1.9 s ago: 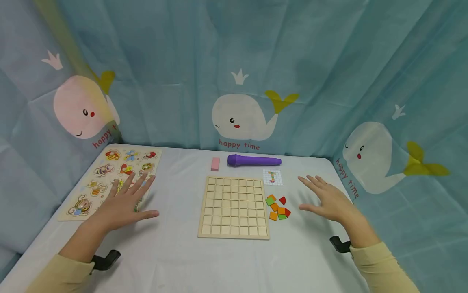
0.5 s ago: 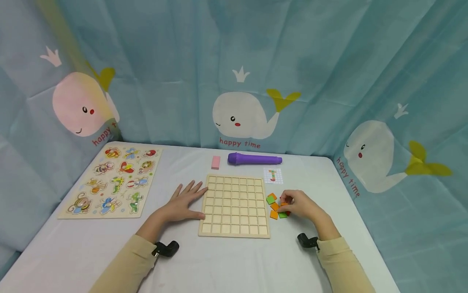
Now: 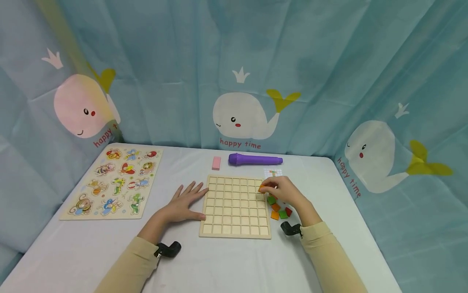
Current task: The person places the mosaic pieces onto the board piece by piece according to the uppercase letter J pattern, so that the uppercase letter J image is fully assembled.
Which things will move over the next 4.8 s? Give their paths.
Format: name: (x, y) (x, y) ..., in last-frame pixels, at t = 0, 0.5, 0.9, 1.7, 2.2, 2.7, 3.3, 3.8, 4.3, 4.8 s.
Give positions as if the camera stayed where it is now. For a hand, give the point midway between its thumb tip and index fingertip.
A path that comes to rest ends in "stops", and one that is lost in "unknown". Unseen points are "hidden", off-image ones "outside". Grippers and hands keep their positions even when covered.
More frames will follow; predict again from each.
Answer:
orange square tile: (261, 189) (245, 185) (232, 186) (228, 187) stops
orange square tile: (276, 208) (276, 208) (276, 208) (276, 208) (276, 208) (276, 208) (276, 208) (276, 207) (278, 199) (266, 184)
right hand: (256, 191) (241, 185) (229, 186) (222, 186) (236, 182) (257, 182) (268, 200) (273, 209) (276, 202) (263, 186)

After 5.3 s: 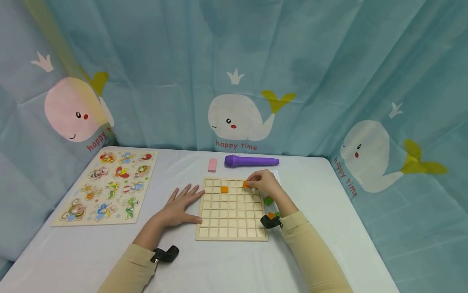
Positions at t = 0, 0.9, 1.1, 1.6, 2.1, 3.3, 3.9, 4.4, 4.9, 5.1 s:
green square tile: (268, 201) (268, 201) (268, 201) (268, 201) (268, 201) (264, 193) (244, 188) (234, 189) stops
right hand: (242, 184) (236, 189) (238, 187) (247, 189) (259, 197) (260, 195) (241, 188) (230, 187) stops

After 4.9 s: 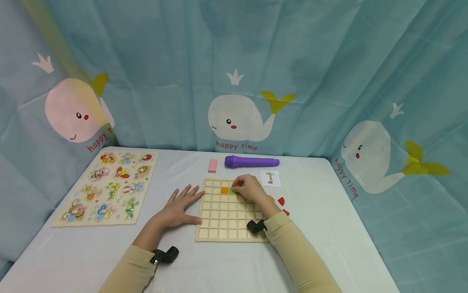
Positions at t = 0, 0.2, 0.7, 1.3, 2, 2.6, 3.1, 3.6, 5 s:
orange square tile: hidden hidden hidden hidden (271, 199) (260, 193) (245, 193) (233, 197) (233, 198)
right hand: (227, 190) (228, 187) (244, 185) (260, 195) (265, 200) (254, 195) (239, 194) (228, 196) (255, 196)

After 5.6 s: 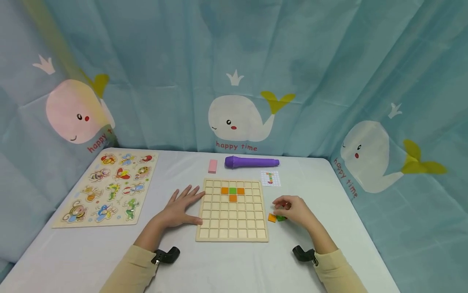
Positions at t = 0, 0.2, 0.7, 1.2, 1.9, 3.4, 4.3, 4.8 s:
green square tile: (280, 218) (279, 216) (280, 211) (266, 202) (244, 201) (233, 206) stops
right hand: (269, 210) (272, 216) (275, 215) (262, 202) (241, 201) (232, 200) (261, 207) (267, 221)

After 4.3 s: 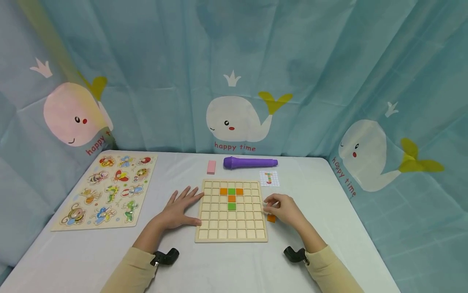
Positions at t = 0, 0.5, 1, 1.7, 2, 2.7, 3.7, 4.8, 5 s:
orange square tile: (271, 218) (272, 216) (270, 212) (250, 203) (240, 208) (232, 215) stops
right hand: (260, 208) (266, 221) (265, 217) (247, 205) (237, 208) (227, 215) (243, 206) (281, 215) (281, 216)

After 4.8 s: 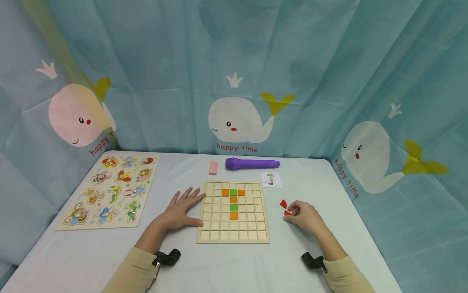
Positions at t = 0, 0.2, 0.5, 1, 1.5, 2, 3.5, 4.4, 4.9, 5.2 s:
red quarter-circle tile: (287, 213) (287, 213) (281, 207) (262, 203) (243, 216) (235, 223) stops
right hand: (283, 216) (283, 218) (276, 212) (257, 208) (240, 217) (231, 223) (253, 206) (282, 201) (278, 204) (272, 201)

